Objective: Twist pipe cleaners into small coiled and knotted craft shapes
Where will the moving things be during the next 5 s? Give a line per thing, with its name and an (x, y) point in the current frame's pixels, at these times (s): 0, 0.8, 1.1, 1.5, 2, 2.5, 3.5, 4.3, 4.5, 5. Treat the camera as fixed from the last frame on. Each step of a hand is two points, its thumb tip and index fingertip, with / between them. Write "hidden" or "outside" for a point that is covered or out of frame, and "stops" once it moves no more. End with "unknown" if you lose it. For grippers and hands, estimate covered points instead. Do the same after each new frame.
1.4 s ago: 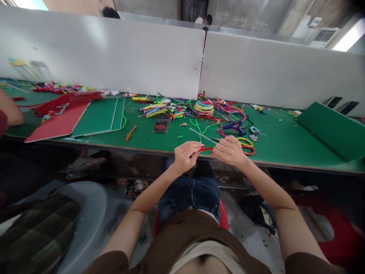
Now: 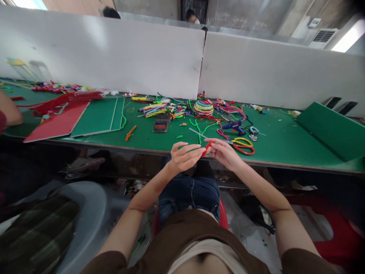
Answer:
red pipe cleaner: (206, 148) (200, 151) (202, 158) (204, 163) (203, 149) (203, 146) (196, 151) (206, 145) (206, 146) (204, 148)
left hand: (198, 154)/(201, 159) (196, 150)/(192, 151) (195, 155)/(196, 159) (196, 157)/(196, 162) (197, 149)/(198, 154) (194, 148)/(193, 151) (193, 149)/(189, 149) (197, 152)/(201, 155) (197, 154)/(199, 158) (196, 150)/(196, 154)
right hand: (211, 144)/(205, 141) (211, 162)/(209, 166) (213, 163)/(205, 165) (210, 170)/(204, 166) (210, 147)/(213, 156) (211, 145)/(206, 142) (206, 160)/(200, 163) (211, 140)/(208, 139) (209, 140)/(207, 137) (213, 145)/(212, 145)

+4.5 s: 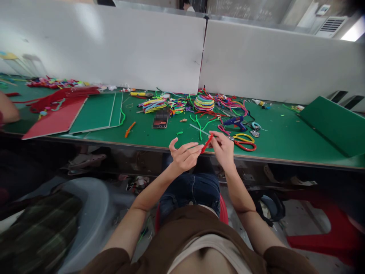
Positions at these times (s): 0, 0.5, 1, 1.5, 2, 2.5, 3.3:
red pipe cleaner: (207, 143) (205, 145) (200, 144) (196, 134) (196, 133) (200, 135) (200, 134)
left hand: (198, 151)/(200, 155) (196, 147)/(197, 151) (195, 142)/(190, 144) (194, 135)/(188, 136) (196, 137)/(193, 131) (198, 129)/(200, 133) (200, 137)/(199, 135)
right hand: (210, 137)/(208, 133) (214, 141)/(213, 142) (212, 152)/(211, 153) (202, 141)/(201, 133) (198, 134)/(196, 134) (202, 136)/(200, 135) (201, 135)/(199, 139)

